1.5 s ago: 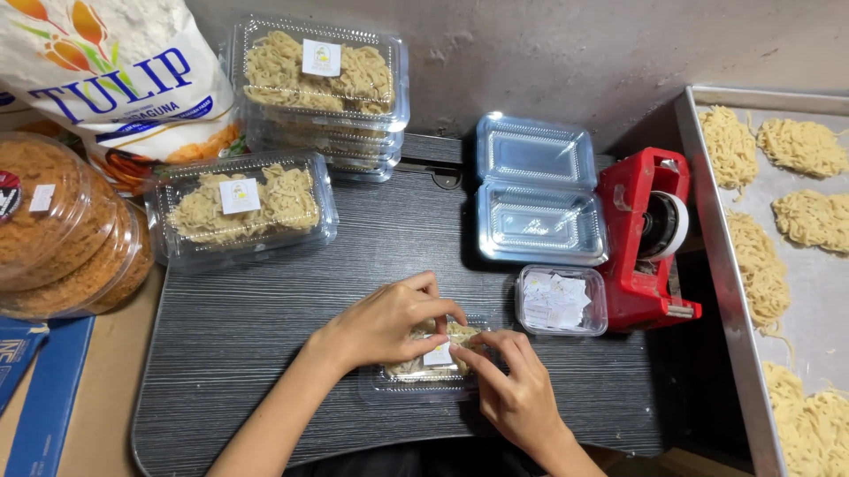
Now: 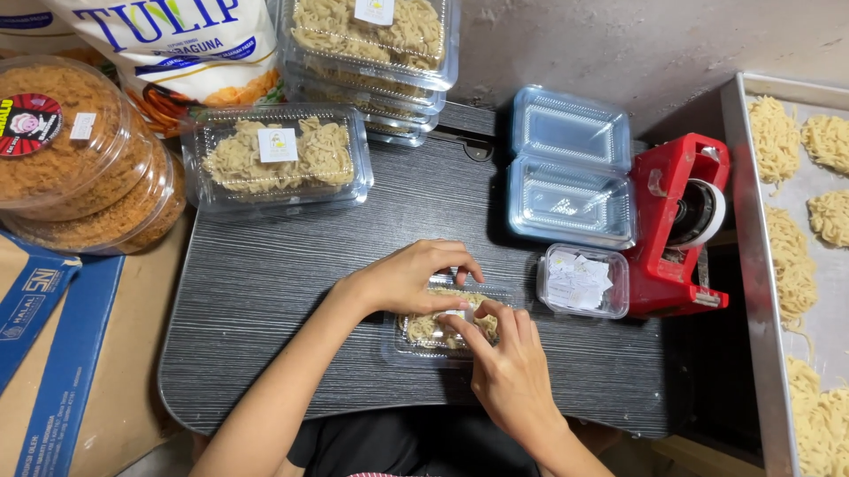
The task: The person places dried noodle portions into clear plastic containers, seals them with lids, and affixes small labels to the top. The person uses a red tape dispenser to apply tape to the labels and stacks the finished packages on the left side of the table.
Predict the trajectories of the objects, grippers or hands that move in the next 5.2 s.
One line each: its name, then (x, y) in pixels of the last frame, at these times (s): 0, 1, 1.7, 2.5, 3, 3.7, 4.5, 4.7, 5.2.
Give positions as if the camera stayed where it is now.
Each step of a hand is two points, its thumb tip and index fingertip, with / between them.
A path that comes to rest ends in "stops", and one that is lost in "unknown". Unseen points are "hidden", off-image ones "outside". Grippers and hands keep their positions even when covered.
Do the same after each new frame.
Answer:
labeled clear container of noodles: (448, 326) (448, 324) (452, 322) (453, 303) (316, 147) (282, 142) (266, 148) stops
left hand: (468, 305)/(480, 287) (468, 307)/(479, 287) (468, 307)/(481, 285) (429, 269)/(451, 251) (157, 126)/(199, 86) (228, 119)/(234, 132) (531, 230)/(512, 212) (534, 237)/(518, 218) (533, 226)/(522, 216)
right hand: (497, 348)/(452, 315) (481, 344)/(450, 315) (474, 344)/(478, 328) (500, 299)/(505, 302) (351, 125)/(381, 116) (371, 173)/(372, 148) (549, 234)/(544, 223) (556, 231)/(548, 224) (564, 227)/(557, 222)

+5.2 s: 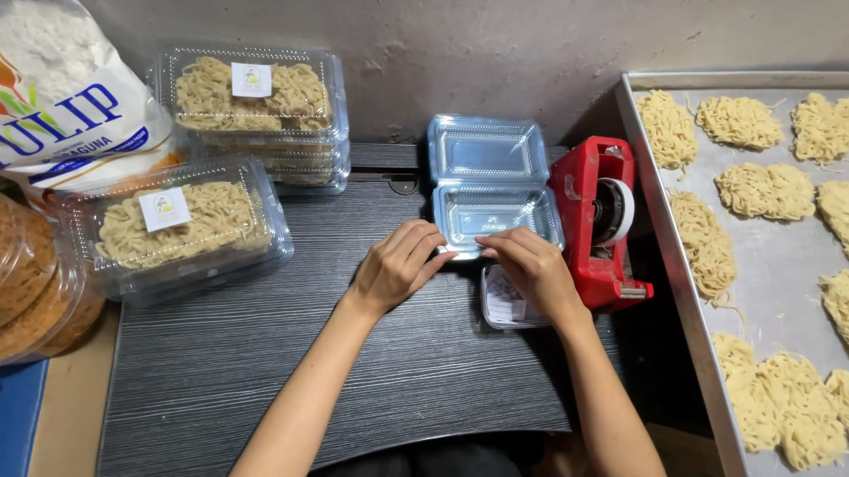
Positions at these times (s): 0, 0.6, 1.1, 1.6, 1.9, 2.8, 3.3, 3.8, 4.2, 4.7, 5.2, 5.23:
clear hinged plastic container: (492, 188) (493, 181) (470, 206) (371, 294) (372, 299) (367, 290) (366, 283) (372, 274) stops
dried noodle portion: (800, 407) (800, 407) (800, 407) (800, 407) (800, 407) (800, 407) (800, 407) (800, 407) (820, 426) (817, 424) outside outside
left hand: (455, 252)/(444, 244) (464, 262)/(461, 241) (410, 223)/(408, 188) (312, 285)/(306, 264) (328, 312)/(317, 297) (355, 325)/(349, 294) (376, 333)/(381, 326) (771, 390)/(771, 381) (847, 393)/(806, 355) (819, 398)/(801, 374) outside/(814, 371) outside/(814, 371)
right hand: (485, 248)/(478, 243) (531, 234)/(520, 221) (465, 285)/(449, 290) (410, 369)/(387, 364) (396, 381)/(375, 372) (393, 380)/(390, 355) (733, 265)/(770, 255) (820, 444)/outside outside outside outside outside

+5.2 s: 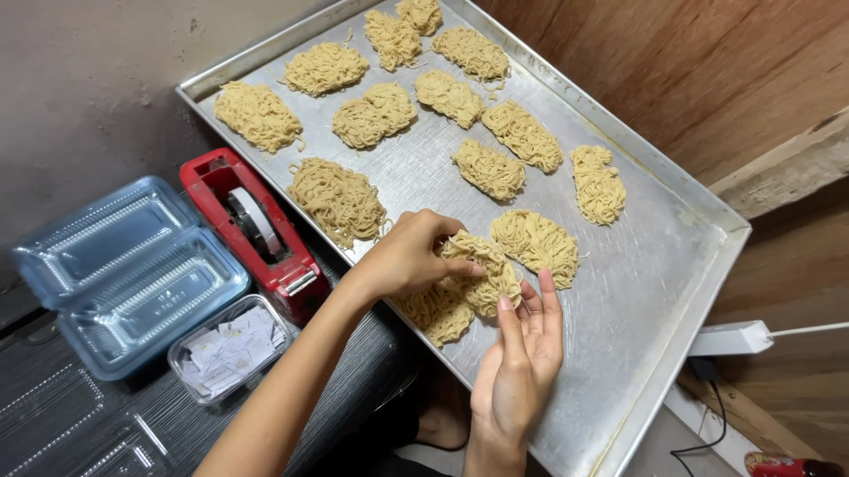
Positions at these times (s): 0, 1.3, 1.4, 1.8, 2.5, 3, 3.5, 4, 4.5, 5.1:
clear hinged plastic container: (73, 435) (98, 441) (86, 444) (75, 446) (72, 452) (84, 443) stops
dried noodle portion: (484, 273) outside outside outside outside outside outside outside outside outside
left hand: (488, 273)/(434, 256) outside outside outside outside outside outside outside outside outside
right hand: (504, 302)/(544, 272) outside/(84, 446) outside/(68, 450) outside/(50, 452) outside/(51, 475) outside outside/(50, 476) outside outside (95, 476)/(86, 476)

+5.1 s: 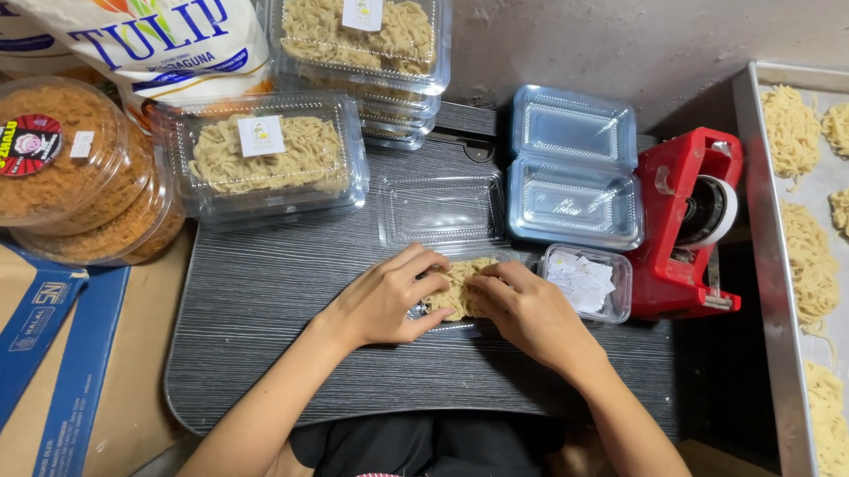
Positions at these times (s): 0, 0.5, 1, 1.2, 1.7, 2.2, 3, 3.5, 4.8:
left hand: (450, 308)/(439, 293) (453, 306)/(437, 290) (461, 296)/(434, 281) (461, 297)/(434, 279) (461, 293)/(435, 275) (457, 291)/(433, 273) (447, 281)/(444, 269) (447, 288)/(445, 279) (449, 316)/(438, 301)
right hand: (479, 296)/(476, 291) (487, 304)/(489, 295) (466, 299)/(493, 249) (462, 292)/(493, 247) (456, 290)/(484, 251) (456, 292)/(485, 246) (479, 275)/(471, 254) (483, 276)/(475, 261) (471, 303)/(468, 299)

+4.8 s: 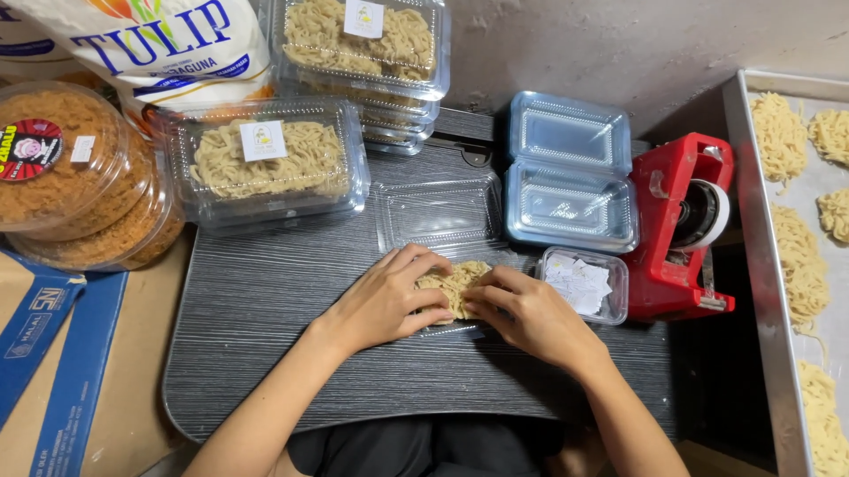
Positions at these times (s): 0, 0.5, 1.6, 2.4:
left hand: (451, 319)/(440, 304) (450, 328)/(440, 311) (431, 321)/(440, 307) (432, 313)/(435, 304)
right hand: (473, 306)/(470, 301) (476, 314)/(474, 309) (447, 315)/(451, 316) (448, 315)/(447, 312)

